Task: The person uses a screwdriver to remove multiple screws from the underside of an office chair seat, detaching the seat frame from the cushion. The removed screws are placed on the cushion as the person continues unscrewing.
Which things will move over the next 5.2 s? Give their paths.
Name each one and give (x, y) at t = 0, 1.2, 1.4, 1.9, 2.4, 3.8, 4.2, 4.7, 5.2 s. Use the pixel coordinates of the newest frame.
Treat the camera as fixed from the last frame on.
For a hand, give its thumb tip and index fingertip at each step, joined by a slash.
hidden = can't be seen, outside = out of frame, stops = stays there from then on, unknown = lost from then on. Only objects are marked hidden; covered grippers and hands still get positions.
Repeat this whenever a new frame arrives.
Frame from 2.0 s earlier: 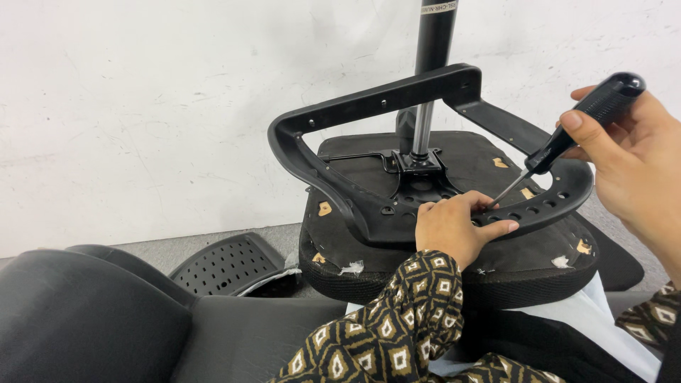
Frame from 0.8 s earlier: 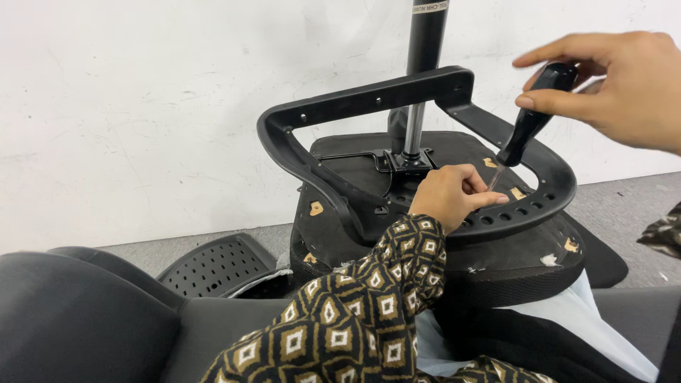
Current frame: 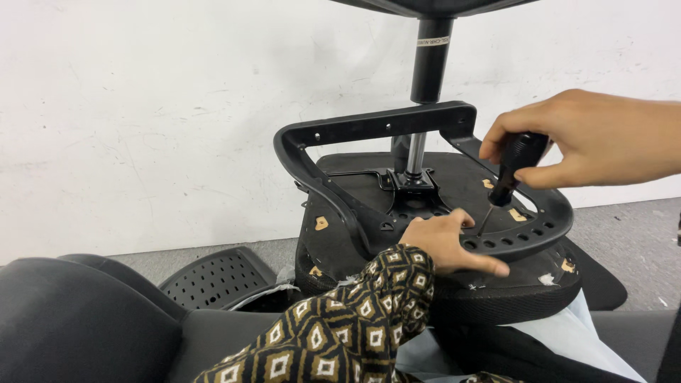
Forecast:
black-handled screwdriver: (511, 177) (524, 182) (519, 175) (516, 178) (514, 179) (520, 200) (521, 204) stops
left hand: (503, 272)/(462, 229) (497, 273)/(461, 241) (500, 274)/(461, 240) (500, 274)/(464, 236) (499, 271)/(462, 236) (488, 241)/(485, 243) (494, 242)/(486, 242) (491, 247)/(485, 245) (489, 239)/(488, 238)
right hand: (512, 180)/(489, 162) (531, 170)/(522, 153) (520, 187)/(508, 172) (525, 192)/(517, 185) (521, 194)/(508, 177) (547, 199)/(554, 196) (544, 204)/(554, 201) stops

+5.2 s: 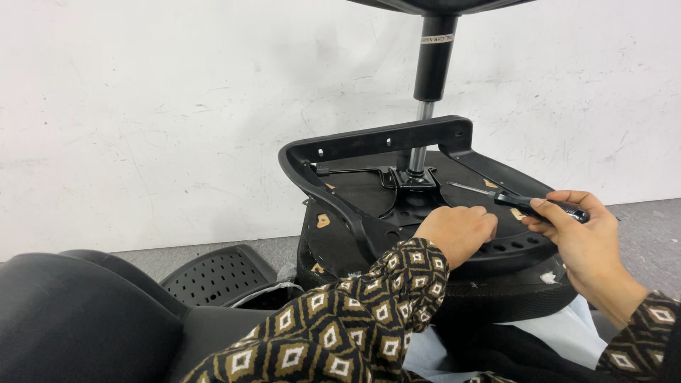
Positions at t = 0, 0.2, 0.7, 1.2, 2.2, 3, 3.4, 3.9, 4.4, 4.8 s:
black-handled screwdriver: (519, 202) (521, 202) (522, 201) (526, 197) (527, 194) (476, 183) (468, 181) (438, 179) (415, 179) (416, 190)
black plastic armrest frame: (464, 257) (465, 257) (466, 255) (466, 255) (469, 248) (464, 280) (465, 281) (466, 280) (466, 279) (470, 294)
left hand: (486, 234)/(485, 232) (489, 229)/(485, 226) (461, 188)/(468, 190) (468, 199)/(467, 200) (448, 193)/(455, 195) (396, 233)/(401, 225) (396, 231)/(402, 231) (395, 230)/(400, 237) (395, 238)/(401, 241) (427, 237)/(422, 235)
right hand: (540, 202)/(550, 198) (542, 202)/(552, 197) (545, 201)/(554, 198) (553, 199)/(564, 195) (557, 193)/(566, 187) (477, 149)/(493, 138) (463, 147)/(479, 133) (427, 148)/(444, 140) (398, 157)/(396, 133) (403, 153)/(389, 138)

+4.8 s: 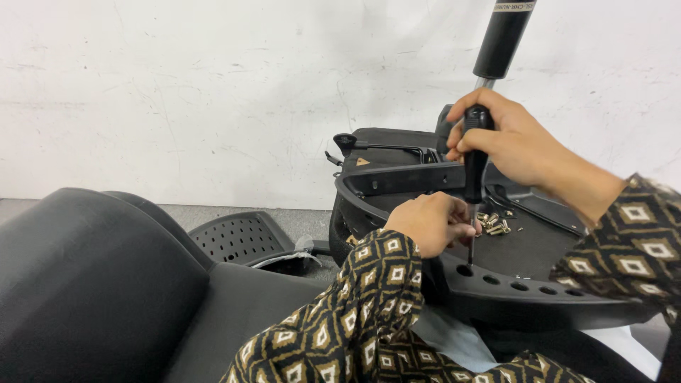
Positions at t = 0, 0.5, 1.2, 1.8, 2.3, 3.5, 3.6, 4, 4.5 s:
black-handled screwdriver: (473, 179) (499, 184) (502, 187) (505, 185) (505, 186) (521, 186) (525, 187) (522, 188) (518, 194)
left hand: (477, 230)/(469, 228) (459, 238)/(465, 234) (451, 231)/(459, 228) (450, 229)/(458, 228) (442, 230)/(449, 230) (455, 239)/(443, 236) (453, 237)/(441, 233) stops
right hand: (465, 139)/(452, 121) (501, 144)/(504, 118) (512, 144)/(510, 105) (528, 129)/(513, 112) (529, 128)/(513, 115) (544, 138)/(549, 102) (563, 139)/(556, 112) (552, 139)/(559, 105) (529, 146)/(550, 127)

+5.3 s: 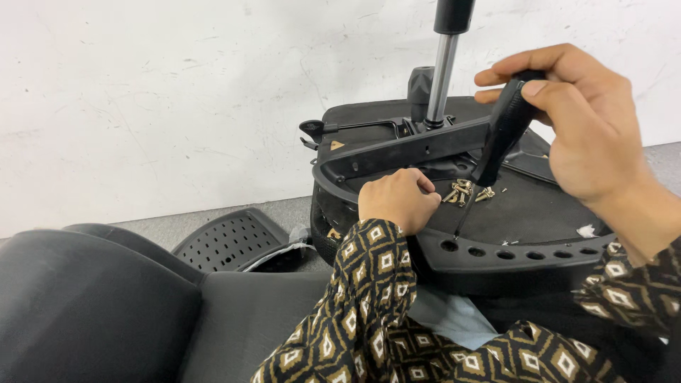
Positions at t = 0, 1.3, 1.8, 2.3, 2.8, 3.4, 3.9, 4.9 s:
right hand: (527, 83)/(506, 72) (521, 83)/(512, 59) (521, 81)/(507, 64) (498, 94)/(500, 60) (485, 109)/(495, 70) (509, 91)/(516, 73) (499, 99)/(502, 77) (513, 92)/(499, 65)

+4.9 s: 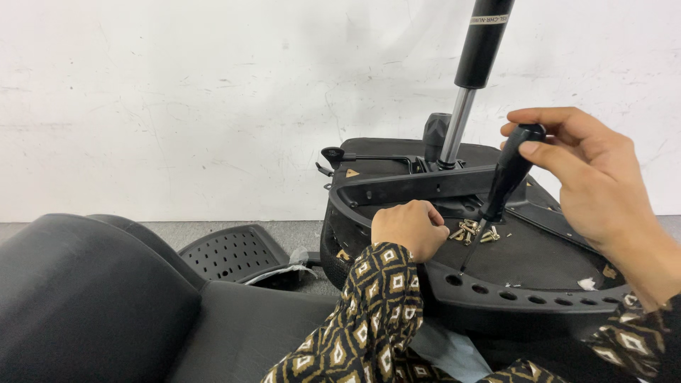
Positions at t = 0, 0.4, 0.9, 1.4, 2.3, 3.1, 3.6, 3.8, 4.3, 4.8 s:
right hand: (526, 144)/(514, 119) (507, 158)/(503, 127) (510, 154)/(511, 121) (512, 151)/(508, 122) (513, 150)/(522, 131) (514, 142)/(515, 124) (512, 146)/(518, 127) (515, 143)/(515, 120) (519, 146)/(514, 120) (541, 139)/(524, 116)

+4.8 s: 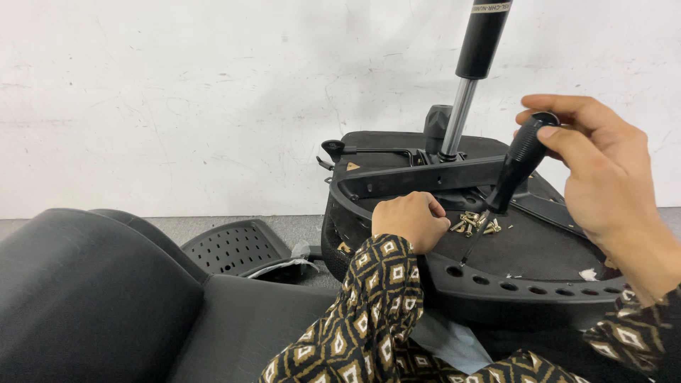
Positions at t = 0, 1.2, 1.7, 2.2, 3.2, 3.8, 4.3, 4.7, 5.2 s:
left hand: (444, 224)/(437, 221) (460, 270)/(468, 257) (464, 270)/(467, 261) (463, 274)/(460, 264) (495, 261)/(468, 243) (497, 256)/(468, 238) (502, 205)/(467, 230) (505, 252)/(466, 236) (497, 254)/(466, 235)
right hand: (546, 128)/(528, 105) (546, 134)/(525, 105) (506, 140)/(517, 115) (530, 135)/(524, 106) (522, 136)/(523, 111) (526, 133)/(527, 114) (554, 126)/(527, 109) (519, 139)/(521, 117) (516, 136)/(519, 114)

